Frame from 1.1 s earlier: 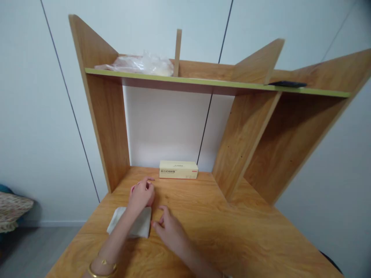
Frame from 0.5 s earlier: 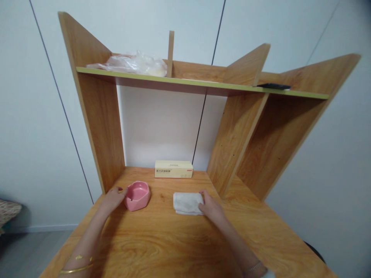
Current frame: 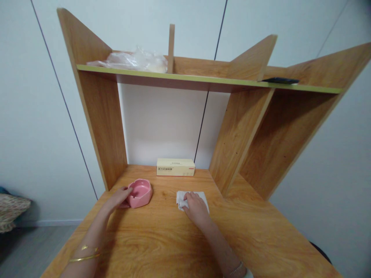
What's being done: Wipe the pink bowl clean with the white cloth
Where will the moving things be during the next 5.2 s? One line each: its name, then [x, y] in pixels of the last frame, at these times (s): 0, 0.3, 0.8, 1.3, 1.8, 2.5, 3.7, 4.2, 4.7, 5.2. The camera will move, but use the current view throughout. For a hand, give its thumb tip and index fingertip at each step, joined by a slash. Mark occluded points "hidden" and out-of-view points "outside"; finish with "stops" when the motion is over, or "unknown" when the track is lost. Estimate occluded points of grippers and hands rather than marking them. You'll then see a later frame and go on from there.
pink bowl: [143, 192] [144, 192] [158, 188] [162, 193] [167, 199] [164, 203] [169, 196] [166, 195] [158, 197] [161, 196]
white cloth: [192, 202] [188, 193] [188, 194] [182, 191] [176, 187] [173, 187] [183, 192] [179, 188] [168, 188] [168, 186]
right hand: [185, 208]/[184, 201] [191, 195]/[191, 195] [191, 186]/[190, 186] [185, 188]/[184, 188] [177, 190]/[175, 188] [168, 195]/[164, 192] [178, 184]/[179, 189] [176, 180]/[176, 182] [164, 188]/[164, 185] [165, 182]/[166, 182]

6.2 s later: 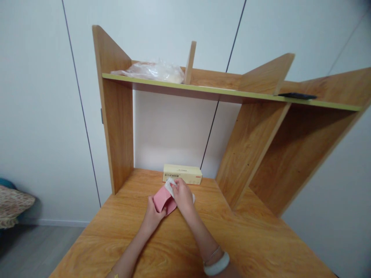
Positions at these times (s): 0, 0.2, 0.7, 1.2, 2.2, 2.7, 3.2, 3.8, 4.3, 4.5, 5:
pink bowl: [164, 200] [162, 202] [163, 204] [164, 199] [163, 200] [160, 199] [158, 196] [147, 192] [150, 192] [153, 193] [154, 197]
white cloth: [172, 188] [167, 190] [163, 194] [169, 184] [173, 192] [170, 192] [174, 195] [165, 191] [168, 199] [171, 203] [167, 200]
left hand: [166, 207]/[159, 199] [165, 207]/[159, 199] [170, 203]/[161, 190] [168, 203]/[160, 191] [164, 200]/[158, 190] [161, 197]/[155, 190] [147, 191]/[152, 188] [141, 192]/[151, 190] [142, 192]/[153, 191] [144, 191]/[153, 188] [152, 193]/[154, 191]
right hand: [173, 185]/[172, 185] [167, 188]/[166, 186] [166, 190]/[165, 190] [170, 187]/[169, 187] [174, 188]/[172, 190] [169, 184]/[169, 185] [171, 182]/[170, 186] [158, 193]/[158, 191] [161, 207]/[158, 203] [172, 201]/[171, 200] [165, 192]/[167, 186]

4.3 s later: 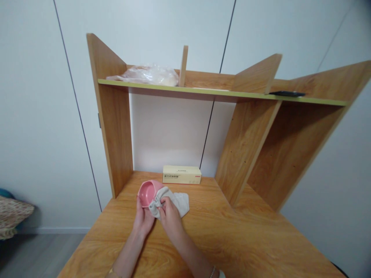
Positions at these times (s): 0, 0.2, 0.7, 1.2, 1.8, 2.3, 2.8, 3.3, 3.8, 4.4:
pink bowl: [150, 194] [153, 195] [154, 199] [161, 198] [168, 202] [166, 204] [172, 208] [169, 207] [169, 208] [166, 203]
white cloth: [168, 200] [172, 204] [167, 201] [174, 203] [179, 200] [179, 200] [181, 196] [179, 195] [179, 198] [181, 197]
left hand: [142, 195]/[153, 193] [144, 193]/[152, 190] [152, 195]/[154, 193] [162, 197]/[156, 192] [170, 204]/[161, 193] [165, 200]/[159, 192] [170, 204]/[163, 195] [169, 203]/[163, 192] [169, 204]/[163, 192] [163, 200]/[159, 193]
right hand: [162, 208]/[159, 205] [172, 202]/[171, 201] [165, 193]/[167, 187] [172, 197]/[176, 198] [180, 199]/[180, 198] [177, 201]/[177, 199] [186, 204]/[182, 194] [181, 203]/[179, 196] [182, 205]/[179, 196] [177, 203]/[176, 201]

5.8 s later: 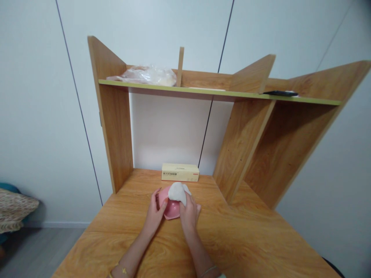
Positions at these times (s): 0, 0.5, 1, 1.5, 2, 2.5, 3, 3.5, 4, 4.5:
left hand: [165, 200]/[161, 190] [167, 201]/[162, 188] [164, 199]/[160, 192] [162, 197]/[160, 190] [168, 203]/[163, 191] [169, 203]/[164, 190] [164, 197]/[160, 189] [164, 197]/[162, 190] [170, 203]/[163, 192] [172, 206]/[167, 191]

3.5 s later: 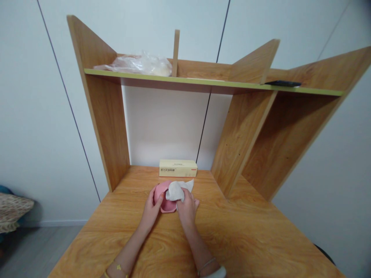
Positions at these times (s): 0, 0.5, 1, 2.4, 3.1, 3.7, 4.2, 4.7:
left hand: [162, 194]/[160, 187] [168, 200]/[161, 189] [170, 203]/[164, 188] [167, 201]/[162, 186] [165, 198]/[161, 187] [165, 200]/[160, 187] [165, 198]/[160, 186] [168, 201]/[164, 189]

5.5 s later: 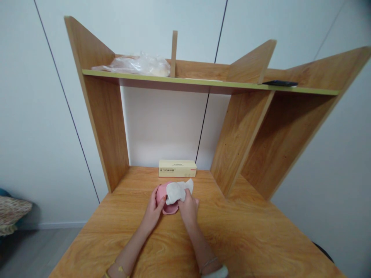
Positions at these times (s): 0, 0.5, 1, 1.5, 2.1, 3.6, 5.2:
white cloth: [179, 191] [177, 191] [180, 190] [180, 191] [177, 191] [179, 192] [186, 192]
left hand: [163, 197]/[160, 187] [164, 199]/[161, 187] [164, 199]/[160, 188] [165, 200]/[161, 187] [166, 201]/[161, 187] [157, 193]/[158, 188] [150, 192]/[151, 189]
right hand: [180, 198]/[180, 194] [180, 198]/[179, 192] [179, 198]/[178, 195] [177, 199]/[179, 196] [180, 199]/[179, 193] [177, 197]/[178, 194] [188, 190]/[193, 179]

